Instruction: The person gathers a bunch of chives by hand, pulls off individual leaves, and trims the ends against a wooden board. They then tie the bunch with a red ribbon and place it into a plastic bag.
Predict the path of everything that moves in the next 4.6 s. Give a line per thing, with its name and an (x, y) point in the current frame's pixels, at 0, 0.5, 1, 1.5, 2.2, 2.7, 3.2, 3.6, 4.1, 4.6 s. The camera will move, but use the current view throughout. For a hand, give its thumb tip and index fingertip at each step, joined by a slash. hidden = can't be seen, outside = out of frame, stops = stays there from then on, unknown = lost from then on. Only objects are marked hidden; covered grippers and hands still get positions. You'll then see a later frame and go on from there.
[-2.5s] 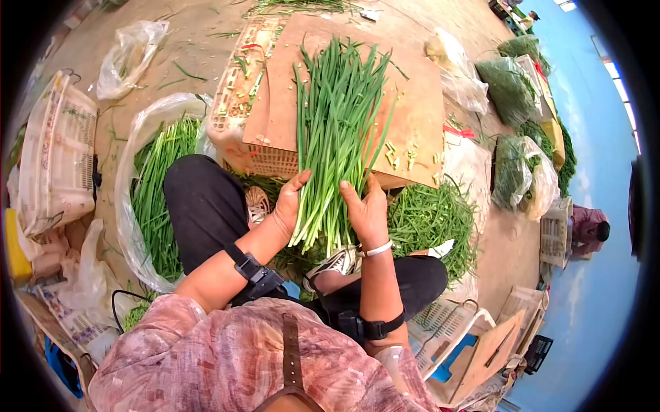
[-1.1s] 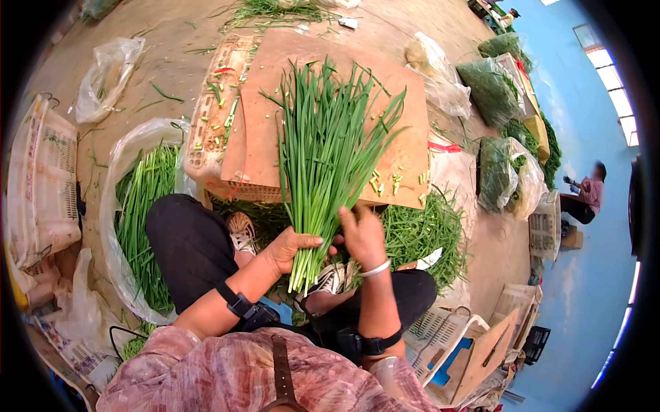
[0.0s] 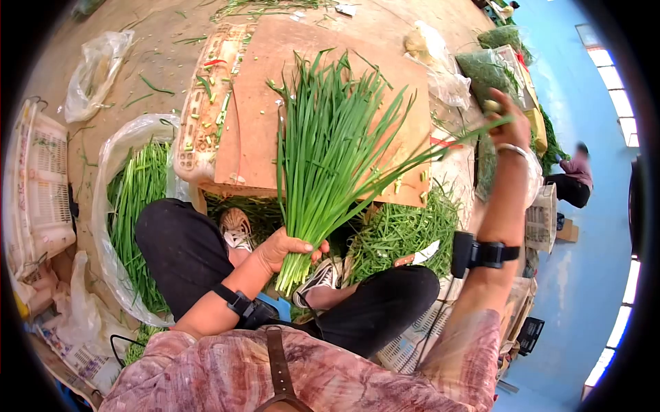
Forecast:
bunch of green chives: (322, 165) (323, 164) (323, 162) (323, 162) (372, 131) (339, 161) (335, 160) (345, 168) (411, 75) (461, 83)
single chive leaf: (438, 149) (483, 226) hidden hidden hidden hidden hidden hidden hidden hidden
left hand: (309, 246)/(325, 229) (311, 245)/(328, 225) (311, 244)/(326, 228) (313, 244)/(325, 227) (333, 226)/(313, 183) (309, 212)/(304, 199) (344, 247)/(341, 229) (336, 231)/(332, 234) (452, 108)/(431, 60) (431, 138)/(399, 60)
right hand: (502, 89)/(494, 89) (547, 199)/(545, 211) (380, 135)/(382, 118) (410, 114)/(410, 116) (318, 204)/(333, 179) (338, 197)/(336, 185) (325, 195)/(326, 183) (327, 206)/(330, 189) (362, 142)/(376, 101) (368, 108)/(393, 83)

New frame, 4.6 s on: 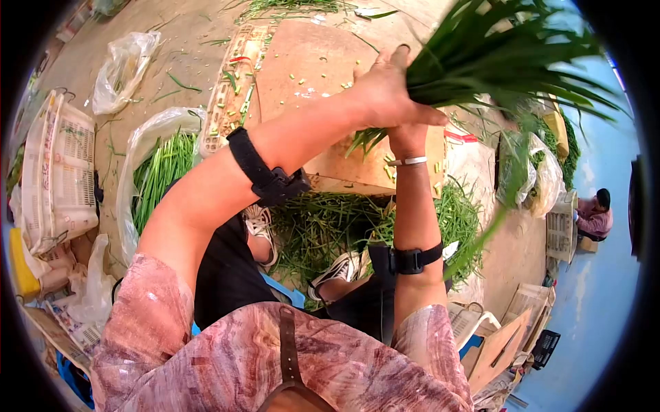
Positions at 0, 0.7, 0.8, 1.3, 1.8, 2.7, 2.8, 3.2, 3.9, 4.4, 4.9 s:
bunch of green chives: (459, 67) (412, 147) (395, 151) (365, 137) (377, 139) (376, 137) (391, 149) (400, 274) (385, 274) (385, 237) (326, 271)
left hand: (433, 118)/(401, 49) (357, 229)/(355, 153) (355, 236)/(361, 173) (356, 196)/(357, 192) (373, 202)/(378, 196) (348, 213)/(350, 204) (361, 216)/(366, 203) (361, 280)/(358, 279) (300, 264)/(302, 249) (262, 172)/(284, 144) (311, 229)/(323, 205)
right hand: (375, 94)/(399, 72) (408, 140)/(399, 126) (398, 141)/(384, 128) (407, 176)/(397, 172) (372, 201)/(389, 183) (466, 151)/(463, 151) (507, 189)/(503, 181) (525, 318)/(526, 321) (336, 271)/(348, 233) (387, 250)/(400, 218) (310, 276)/(337, 221)

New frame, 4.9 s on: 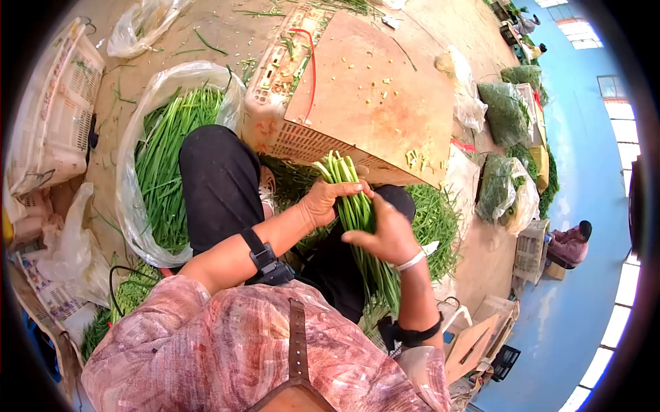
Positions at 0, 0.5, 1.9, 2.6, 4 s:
left hand: (358, 186)/(365, 169) (354, 185)/(368, 175) (356, 176)/(369, 167) (360, 178)/(371, 170) (367, 175)/(369, 165)
right hand: (350, 229)/(378, 184) (339, 166)/(335, 162) (375, 157)/(386, 152) (525, 111)/(511, 110) (354, 206)/(389, 166)

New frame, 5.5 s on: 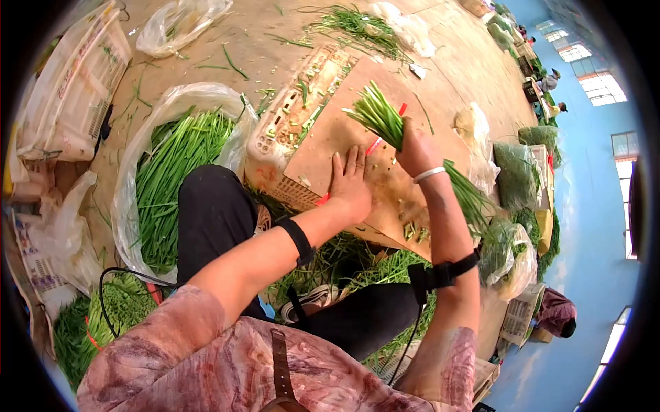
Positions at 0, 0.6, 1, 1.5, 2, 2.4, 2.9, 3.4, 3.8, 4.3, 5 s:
bunch of green chives: (423, 154) (395, 153) (398, 157) (397, 155) (395, 148) (405, 158) stops
red ribbon: (371, 149) (361, 162) stops
bunch of green chives: hidden hidden hidden hidden hidden hidden hidden (196, 169) (203, 170) (197, 166) (208, 181)
left hand: (378, 197)/(366, 156) (384, 164)/(375, 147) (365, 133)/(367, 112) (352, 97)/(341, 83) (204, 92)/(204, 90) (182, 138)/(163, 135) (210, 137)/(191, 137) (201, 135)/(188, 133) (216, 142)/(198, 130) (201, 134)/(201, 123) (231, 152)/(219, 128)
right hand: (403, 141)/(405, 122) (372, 150)/(374, 119) (373, 160)/(389, 112) (363, 152)/(384, 118) (361, 157)/(385, 110) (364, 163)/(392, 126) (372, 184)/(395, 163) unknown

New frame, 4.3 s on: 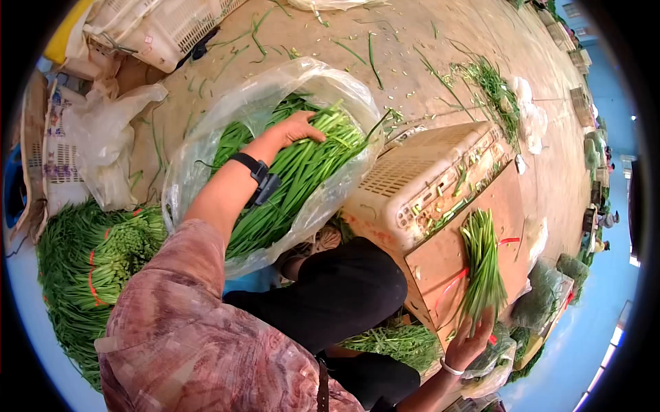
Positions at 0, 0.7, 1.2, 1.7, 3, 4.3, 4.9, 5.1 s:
bunch of green chives: (299, 165) (304, 187) (294, 170) (288, 177) (214, 290) (376, 375) (377, 364) (382, 371)
left hand: (323, 135)/(325, 119) (345, 174)/(343, 138) (320, 140)/(329, 126) (318, 157)/(318, 121) (305, 186)/(321, 139) outside/(351, 402) (348, 402)/(356, 391) (351, 406)/(362, 391)
right hand: (471, 315)/(493, 304) (405, 247)/(421, 221) (370, 194)/(383, 178) (301, 130)/(342, 121) (201, 297)/(199, 252) (466, 347)/(466, 335) (416, 389)/(418, 377) (425, 390)/(423, 386)

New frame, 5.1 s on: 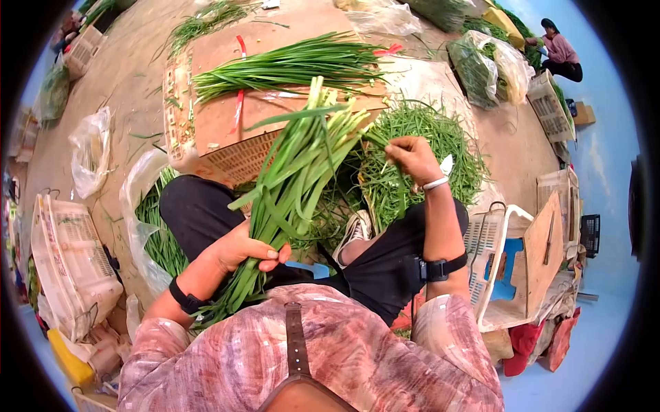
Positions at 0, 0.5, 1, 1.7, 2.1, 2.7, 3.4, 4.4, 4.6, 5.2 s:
bunch of green chives: (280, 201) (294, 212) (280, 213) (275, 212) (279, 217) (289, 215) (290, 219) (283, 212) (280, 211) (260, 204)
left hand: (276, 253)/(292, 233) (267, 266)/(285, 258) (258, 261)/(265, 267) (256, 257)/(278, 252) (268, 269)/(278, 263) (273, 271)/(280, 267) (268, 276)/(279, 271) (243, 269)/(273, 260) (240, 272)/(271, 265) (233, 260)/(264, 244)
right hand: (386, 145)/(383, 148) (432, 124)/(429, 124) (460, 126)/(468, 127) (445, 127)/(448, 126) (341, 161)/(341, 144) (390, 130)/(386, 124) (420, 126)/(425, 128) (406, 127)/(403, 127) (433, 115)/(427, 112) (365, 164)/(359, 152)

